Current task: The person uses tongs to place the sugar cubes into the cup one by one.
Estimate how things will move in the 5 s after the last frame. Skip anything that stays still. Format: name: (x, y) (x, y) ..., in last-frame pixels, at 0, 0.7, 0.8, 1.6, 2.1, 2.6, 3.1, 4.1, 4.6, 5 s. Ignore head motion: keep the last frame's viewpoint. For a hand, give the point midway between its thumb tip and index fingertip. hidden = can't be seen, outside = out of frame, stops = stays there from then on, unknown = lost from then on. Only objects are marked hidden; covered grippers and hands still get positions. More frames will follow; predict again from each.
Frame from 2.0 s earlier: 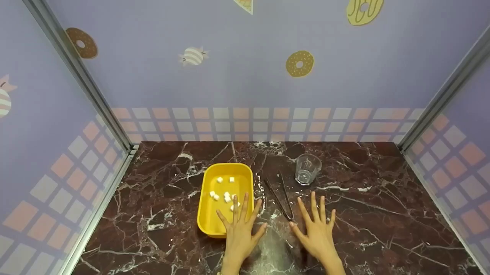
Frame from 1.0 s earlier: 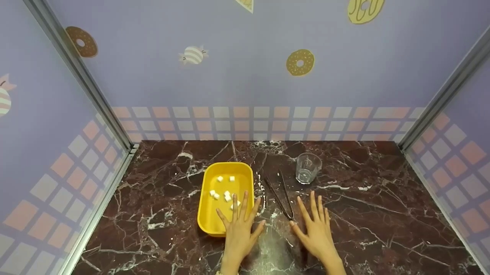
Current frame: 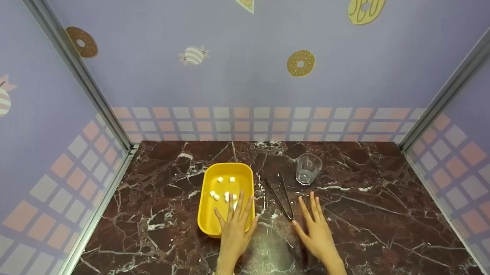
left hand: (252, 203) (226, 198) (221, 198) (201, 200) (198, 200) stops
right hand: (293, 206) (295, 205) (295, 205) (295, 205) (295, 206) (291, 202) (287, 196) (277, 189) stops

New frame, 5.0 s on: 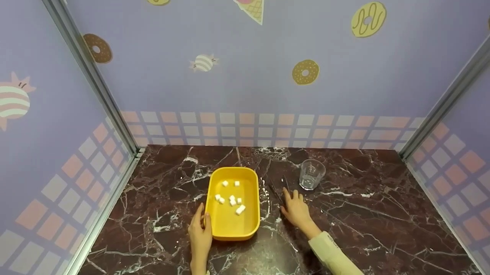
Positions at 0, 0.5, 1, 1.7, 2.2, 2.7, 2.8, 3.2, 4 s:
metal tongs: (283, 199) (283, 199) (282, 198) (283, 198) (284, 196) (287, 193) (286, 192) (281, 188) (266, 182)
right hand: (280, 193) (283, 193) (283, 197) (284, 197) (286, 197) (286, 193) (286, 191) (282, 188) (267, 184)

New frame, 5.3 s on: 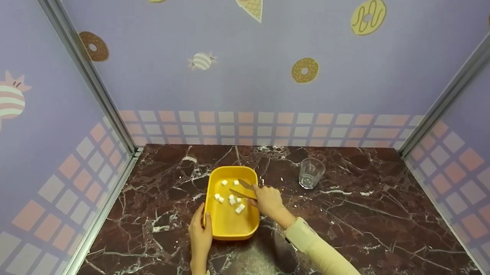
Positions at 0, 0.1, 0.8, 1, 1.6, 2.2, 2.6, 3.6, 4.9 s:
metal tongs: (250, 193) (249, 194) (249, 197) (249, 197) (248, 200) (248, 202) (249, 200) (260, 190) (297, 174)
white sugar cube: (239, 200) (239, 200) (239, 200) (239, 200) (239, 200) (239, 200) (238, 198) (247, 186) (283, 167)
right hand: (249, 192) (249, 193) (251, 198) (252, 198) (252, 199) (252, 200) (253, 199) (258, 188) (292, 171)

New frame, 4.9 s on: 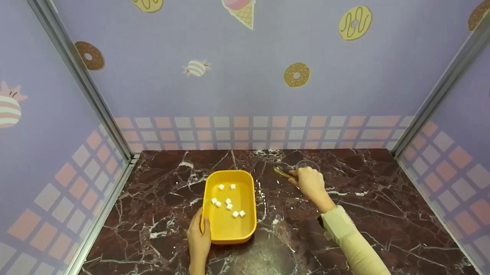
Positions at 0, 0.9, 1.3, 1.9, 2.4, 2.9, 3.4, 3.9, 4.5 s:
metal tongs: (292, 176) (318, 169) (319, 172) (319, 172) (312, 170) (299, 172) (282, 178) (267, 185) (251, 198)
white sugar cube: (278, 170) (307, 166) (308, 169) (305, 178) stops
right hand: (287, 173) (315, 168) (316, 170) (316, 168) (308, 167) (297, 172) (279, 176) (265, 183) (251, 198)

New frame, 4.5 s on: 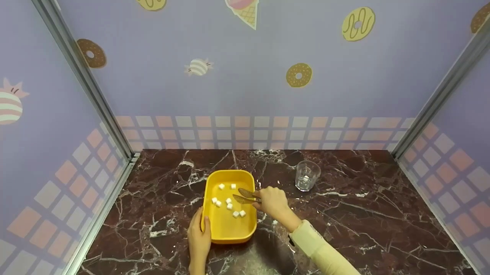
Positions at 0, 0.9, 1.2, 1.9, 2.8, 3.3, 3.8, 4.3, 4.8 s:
metal tongs: (252, 198) (247, 211) (247, 211) (243, 212) (245, 210) (252, 201) (264, 191) (283, 179) (306, 175)
white sugar cube: (236, 214) hidden hidden (236, 212) (235, 211) (240, 200) (251, 188) (269, 175) (293, 170)
right hand: (251, 198) (247, 211) (247, 212) (248, 213) (247, 210) (252, 201) (262, 189) (282, 178) (302, 173)

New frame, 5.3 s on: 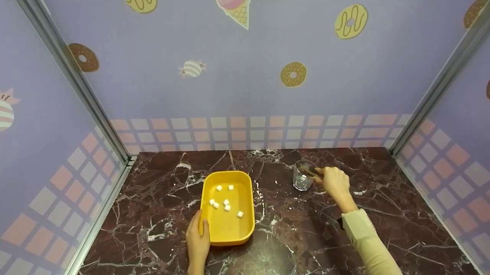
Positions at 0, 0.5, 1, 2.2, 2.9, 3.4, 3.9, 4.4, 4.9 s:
metal tongs: (315, 173) (317, 174) (315, 174) (283, 179) (262, 189) (247, 204) (245, 210) stops
white sugar cube: (303, 169) (300, 179) stops
right hand: (312, 170) (314, 171) (314, 171) (280, 177) (259, 189) (249, 204) (250, 212) stops

